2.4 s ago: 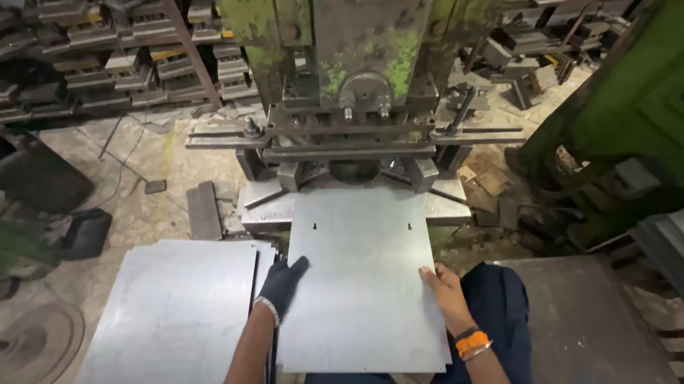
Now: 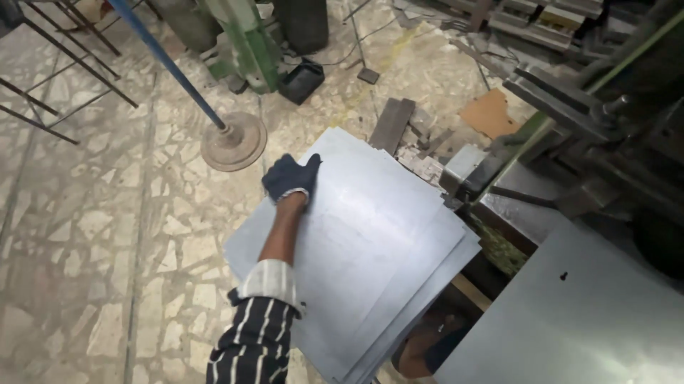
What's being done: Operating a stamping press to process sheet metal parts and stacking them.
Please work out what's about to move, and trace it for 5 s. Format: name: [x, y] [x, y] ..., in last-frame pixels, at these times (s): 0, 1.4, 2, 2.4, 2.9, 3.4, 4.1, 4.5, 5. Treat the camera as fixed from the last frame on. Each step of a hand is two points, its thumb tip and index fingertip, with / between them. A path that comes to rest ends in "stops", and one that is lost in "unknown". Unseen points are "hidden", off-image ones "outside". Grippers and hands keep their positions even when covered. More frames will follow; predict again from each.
grey metal sheet: [337, 245] [646, 306] [675, 295] [668, 287] [650, 282] [609, 276] outside stops
grey metal sheet: hidden [384, 211] [384, 211] [384, 211] [384, 211] [384, 211] [348, 240] [518, 303] [659, 343]
left hand: [321, 158]/[290, 157] [619, 253]/[560, 211] [632, 219]/[599, 206] [629, 215]/[599, 203] [622, 210]/[587, 199] [567, 191]/[547, 193] [323, 150]/[303, 168] [472, 182]/[446, 194] [581, 263]/[568, 237]

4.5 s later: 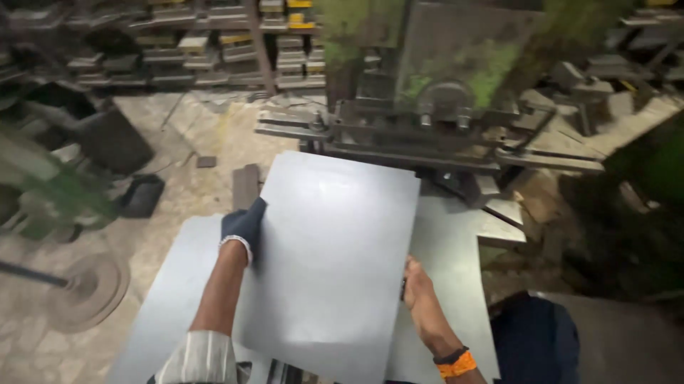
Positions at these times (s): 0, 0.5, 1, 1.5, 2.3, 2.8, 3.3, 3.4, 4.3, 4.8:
grey metal sheet: [329, 261] [418, 228] [418, 204] [413, 205] [408, 212] [403, 269] [401, 280] stops
grey metal sheet: [171, 304] [171, 304] [171, 304] [171, 304] [171, 304] [171, 304] [171, 304] [211, 312] [400, 244] [414, 196]
left hand: [262, 203]/[258, 222] [355, 211]/[348, 200] [364, 175]/[349, 177] [362, 175]/[349, 179] [357, 173]/[346, 178] [350, 250]/[337, 234] [252, 245]/[224, 235] [216, 252]/[173, 251] [337, 233]/[334, 221] [362, 170]/[343, 172]
right hand: [417, 267]/[404, 253] [488, 217]/[487, 206] [482, 181]/[486, 184] [479, 185]/[480, 187] [473, 186]/[472, 186] [464, 263]/[489, 234] [300, 271]/[300, 254] [290, 273]/[295, 253] [470, 241]/[472, 233] [474, 176]/[477, 182]

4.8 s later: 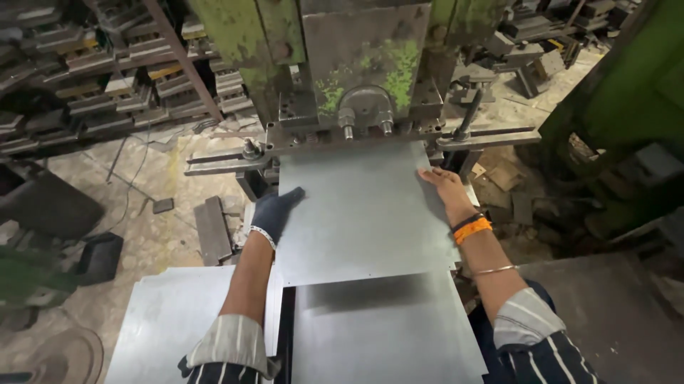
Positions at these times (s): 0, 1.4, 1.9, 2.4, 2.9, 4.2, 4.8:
grey metal sheet: [363, 208] [360, 240] [363, 313] stops
grey metal sheet: [187, 329] [187, 329] [187, 329] [170, 382] [231, 327] [359, 206] [361, 209]
left hand: [308, 191]/[292, 196] [301, 227]/[292, 221] [230, 269]/[218, 256] [124, 328]/[93, 358] [154, 276]/[164, 281] [311, 192]/[292, 198] [306, 190]/[294, 190]
right hand: [423, 170]/[427, 176] [427, 211]/[434, 202] [323, 286]/[324, 264] [238, 338]/[243, 312] [316, 289]/[320, 270] [416, 171]/[419, 176] [415, 167]/[415, 166]

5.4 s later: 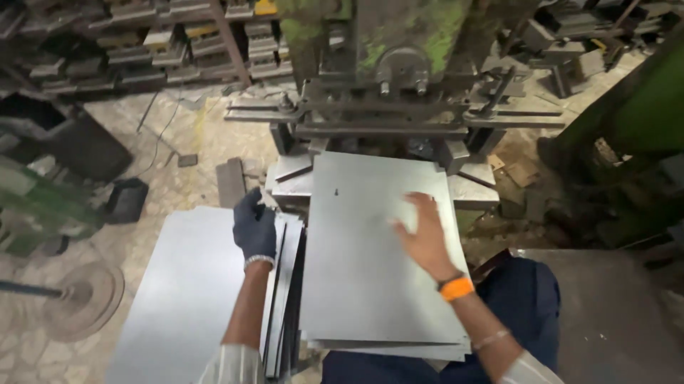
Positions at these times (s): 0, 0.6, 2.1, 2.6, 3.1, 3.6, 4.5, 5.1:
grey metal sheet: [192, 299] [210, 303] [376, 222] [391, 169] [389, 176] [387, 177] [388, 252] [394, 246]
grey metal sheet: hidden hidden [200, 273] [200, 273] [200, 273] [200, 273] [200, 273] [217, 312]
left hand: [271, 214]/[259, 194] [179, 264]/[158, 286] [301, 217]/[301, 215] [339, 146]/[325, 153] [333, 152]/[325, 155] [333, 148]/[321, 155] [299, 229]/[296, 211] [183, 248]/[151, 275]
right hand: [390, 224]/[403, 202] [269, 272]/[278, 249] [446, 220]/[447, 211] [455, 150]/[456, 148] [449, 153]/[455, 160] [447, 148]/[451, 154] [443, 240]/[460, 222] [261, 278]/[260, 252]

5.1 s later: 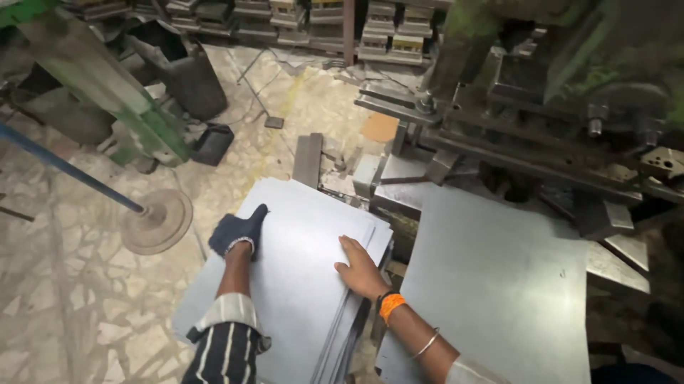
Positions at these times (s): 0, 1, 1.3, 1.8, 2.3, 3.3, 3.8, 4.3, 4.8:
grey metal sheet: [280, 279] [254, 264] [321, 241] [490, 242] [512, 202] [503, 209] [480, 278] [470, 328] [470, 328]
grey metal sheet: hidden hidden hidden [298, 242] [298, 242] [298, 242] [298, 242] [270, 273] [334, 237]
left hand: [269, 208]/[231, 223] [206, 198]/[191, 207] [259, 174]/[253, 182] [422, 219]/[417, 209] [457, 169]/[439, 160] [455, 159]/[433, 154] [413, 211]/[403, 185] [255, 210]/[213, 217] [272, 165]/[267, 181]
right hand: [335, 265]/[340, 238] [345, 264]/[351, 239] [390, 242]/[404, 227] [588, 240]/[590, 235] [603, 202]/[605, 199] [594, 201]/[595, 199] [576, 265]/[609, 239] [337, 268]/[337, 242] [403, 244]/[413, 225]

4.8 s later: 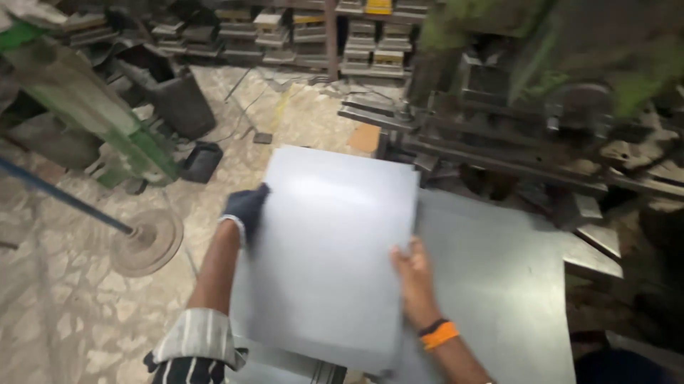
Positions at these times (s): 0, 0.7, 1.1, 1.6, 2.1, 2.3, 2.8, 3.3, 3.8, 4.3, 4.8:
grey metal sheet: [326, 254] [517, 227] [524, 216] [519, 209] [514, 215] [523, 224] [478, 303] stops
grey metal sheet: hidden [274, 253] [274, 253] [274, 253] [274, 253] [274, 253] [274, 253] [257, 296] [352, 254] [477, 245] [475, 237]
left hand: [263, 188]/[259, 203] [439, 188]/[422, 184] [446, 178]/[424, 176] [434, 173]/[419, 172] [440, 173]/[425, 170] [445, 180]/[429, 168] [343, 229]/[335, 213] [221, 227]/[205, 246] [292, 185]/[287, 200] [414, 232]/[410, 220] [409, 215]/[402, 204]
right hand: [394, 257]/[403, 238] [569, 218]/[576, 219] [575, 203]/[579, 210] [568, 202]/[568, 209] [563, 196]/[562, 196] [569, 213]/[570, 207] [473, 270]/[489, 244] [331, 281]/[333, 258] [431, 263]/[433, 253] [576, 261]/[578, 245] [576, 243]/[576, 231]

